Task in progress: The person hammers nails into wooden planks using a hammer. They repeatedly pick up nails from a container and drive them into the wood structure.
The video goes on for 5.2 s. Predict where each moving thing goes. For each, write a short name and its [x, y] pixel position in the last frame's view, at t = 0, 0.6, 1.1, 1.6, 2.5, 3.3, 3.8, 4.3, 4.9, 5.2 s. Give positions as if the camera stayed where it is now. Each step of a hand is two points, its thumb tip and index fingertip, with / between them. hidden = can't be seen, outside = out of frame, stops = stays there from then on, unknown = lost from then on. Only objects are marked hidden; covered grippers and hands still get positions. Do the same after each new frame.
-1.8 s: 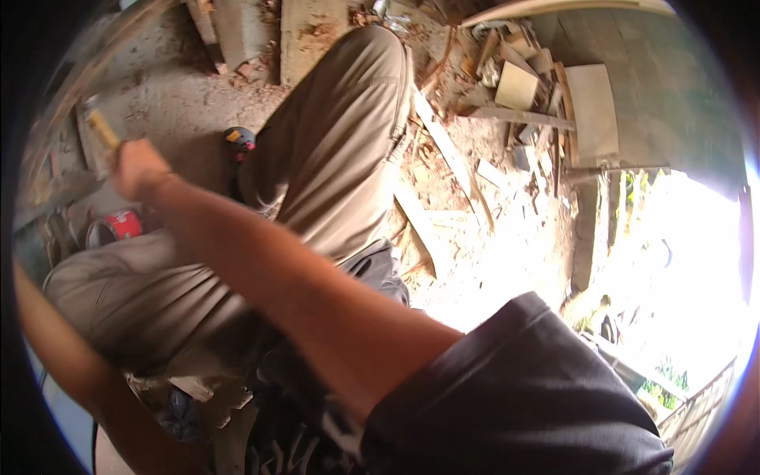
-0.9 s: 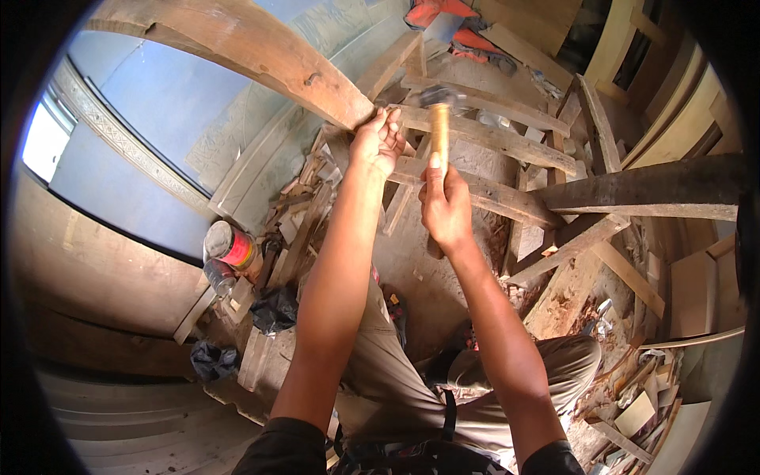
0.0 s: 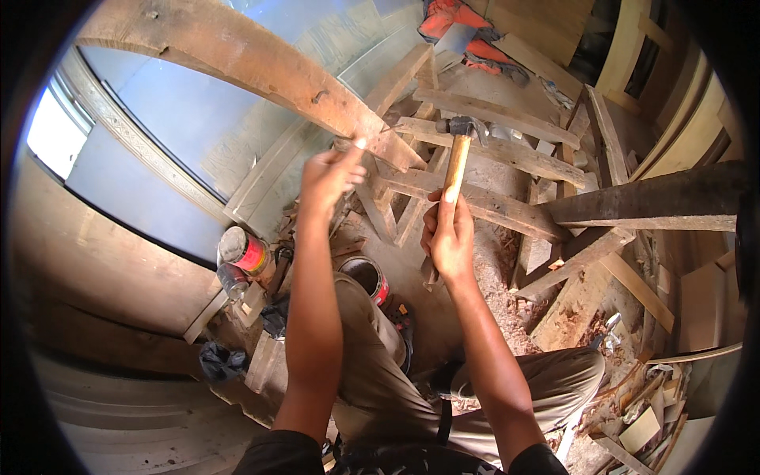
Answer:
claw hammer with wooden handle: [455, 176] [449, 168] [472, 174] [451, 177] [466, 173] [440, 166] [470, 171] [442, 178] [428, 171] [482, 169]
left hand: [361, 141]/[347, 151] [325, 105]/[330, 93] stops
right hand: [447, 192]/[430, 203] [452, 183]/[425, 196] [462, 187]/[436, 201] [447, 192]/[431, 217] [447, 187]/[431, 210] [440, 184]/[425, 209] [458, 186]/[434, 212] [446, 187]/[431, 215] [463, 192]/[440, 214] [473, 185]/[444, 204]

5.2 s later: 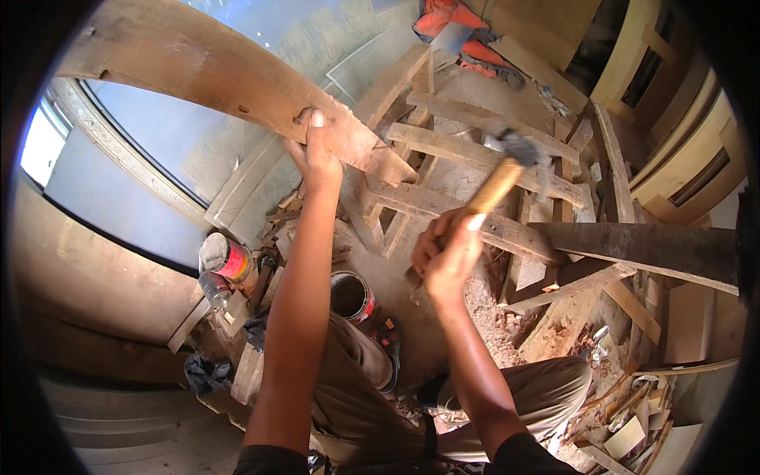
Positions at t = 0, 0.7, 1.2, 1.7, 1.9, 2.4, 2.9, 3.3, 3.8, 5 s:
claw hammer with wooden handle: [488, 197] [446, 200] [461, 205] [451, 202] [456, 205] [411, 207] [545, 227] [450, 216] [418, 211] [548, 273]
right hand: [477, 216]/[442, 231] [440, 216]/[415, 242] [443, 225]/[425, 255] [473, 234]/[443, 249] [447, 224]/[423, 251] [453, 239]/[431, 253] [523, 252]/[465, 246] [437, 227]/[407, 249] [421, 225]/[398, 252] [427, 225]/[407, 243]

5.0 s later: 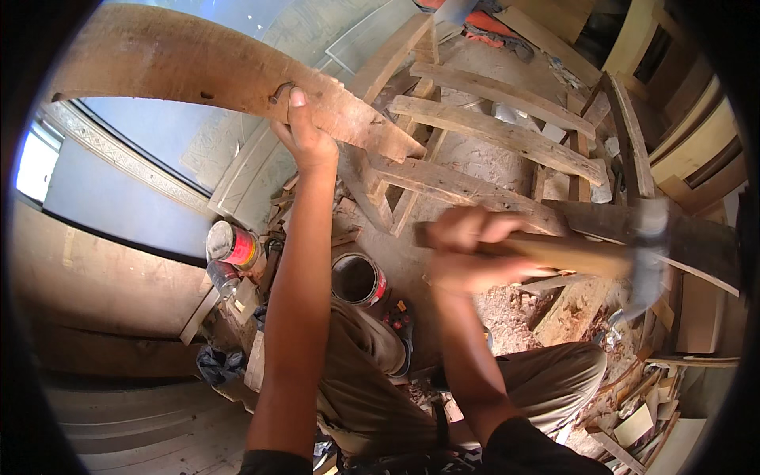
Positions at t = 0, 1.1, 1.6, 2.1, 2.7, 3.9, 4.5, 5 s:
claw hammer with wooden handle: [564, 253] [562, 189] [499, 185] [446, 198] [464, 204] [543, 179] [553, 197] [508, 194]
left hand: [286, 97]/[297, 82] [296, 91]/[307, 83] [302, 95]/[312, 85] [299, 92]/[306, 81] [299, 92]/[302, 81] [280, 93]/[298, 75] [274, 98]/[292, 79] [275, 97]/[292, 80]
right hand: [431, 201]/[410, 221] [550, 217]/[486, 210] [504, 214]/[453, 220] [455, 215]/[418, 239] [470, 222]/[436, 248] [544, 207]/[476, 212] [551, 214]/[490, 216] [505, 216]/[445, 218]

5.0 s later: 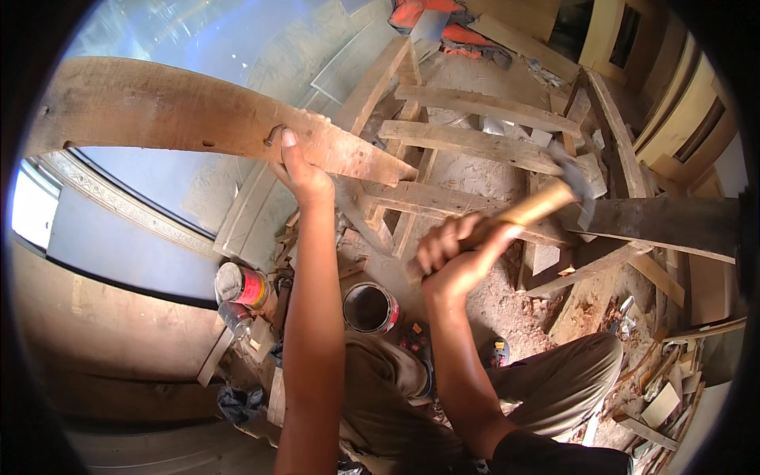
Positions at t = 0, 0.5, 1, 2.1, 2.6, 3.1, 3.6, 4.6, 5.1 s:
claw hammer with wooden handle: [520, 216] [392, 214] [457, 288] [499, 302] [469, 310] [484, 305] [478, 308] [344, 209] [331, 192]
left hand: [285, 138]/[298, 119] [298, 128]/[308, 110] [315, 123]/[317, 109] [274, 166]/[313, 147] [327, 138]/[325, 128] [305, 129]/[283, 110] [298, 136]/[286, 117] [100, 128]/[143, 62] [98, 126]/[146, 59]
right hand: [518, 238]/[462, 245] [397, 236]/[365, 259] [458, 294]/[440, 316] [494, 308]/[484, 330] [466, 317]/[465, 335] [467, 315]/[472, 331] [468, 320]/[477, 332] [346, 259]/[336, 279] [335, 238]/[327, 263]

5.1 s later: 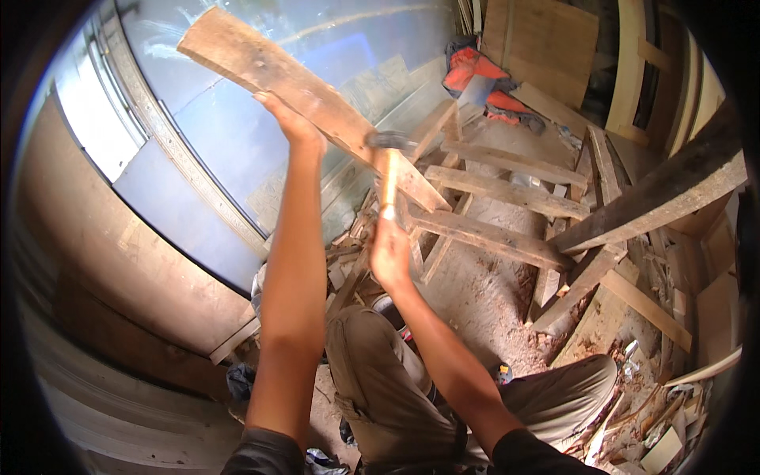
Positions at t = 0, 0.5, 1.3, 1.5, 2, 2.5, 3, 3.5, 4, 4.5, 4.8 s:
claw hammer with wooden handle: [388, 190] [482, 316] [478, 324] [476, 328] [488, 336] [500, 345] [535, 346] [525, 336] [515, 326] [491, 317] [505, 326]
thin metal nail: hidden hidden hidden hidden [415, 347] [416, 342] [473, 335] [446, 291] hidden hidden hidden
left hand: [252, 101]/[280, 75] [342, 221]/[360, 222] [374, 337]/[373, 337] [373, 320]/[371, 319] [418, 356]/[418, 354] [417, 350]/[416, 350] [433, 344]/[433, 338] [434, 304]/[435, 296] [401, 325]/[407, 318] [404, 236]/[409, 227] [491, 223]/[497, 221]
right hand: [386, 217]/[376, 239] [487, 320]/[481, 341] [511, 362]/[502, 375] [511, 364]/[502, 378] [512, 376]/[504, 389] [509, 386]/[502, 400] [506, 382]/[501, 395] [504, 341]/[502, 353] [501, 331]/[502, 344] [480, 325]/[477, 338] [486, 333]/[485, 346]

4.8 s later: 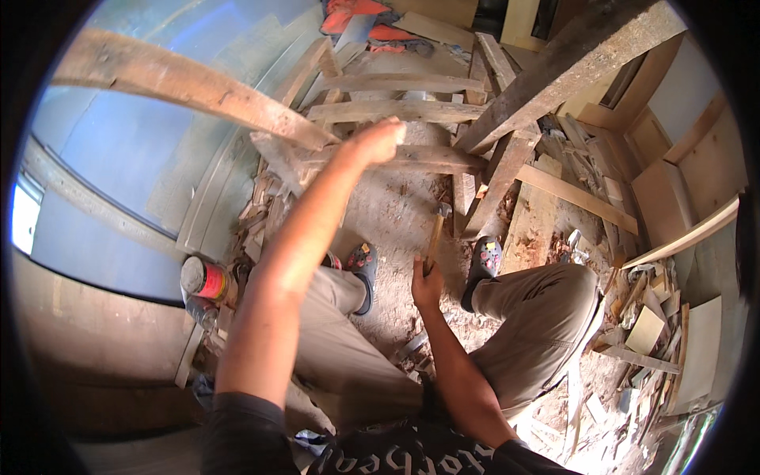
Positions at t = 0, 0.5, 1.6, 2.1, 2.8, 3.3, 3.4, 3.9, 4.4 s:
claw hammer with wooden handle: [433, 243] [442, 233] [447, 176] [451, 175] [454, 176] [454, 181] [455, 188] [446, 180] [459, 165]
left hand: [386, 143]/[392, 140] [426, 163]/[428, 158] [418, 169]/[426, 158] [420, 168]/[425, 158] [419, 168]/[425, 158] [421, 172]/[425, 157] stops
right hand: [415, 257]/[420, 270] [428, 245]/[429, 261] [445, 189]/[445, 209] [451, 188]/[451, 212] [451, 186]/[452, 208] [452, 196]/[453, 215] [454, 201]/[454, 221] [447, 189]/[452, 211] [451, 187]/[455, 207]

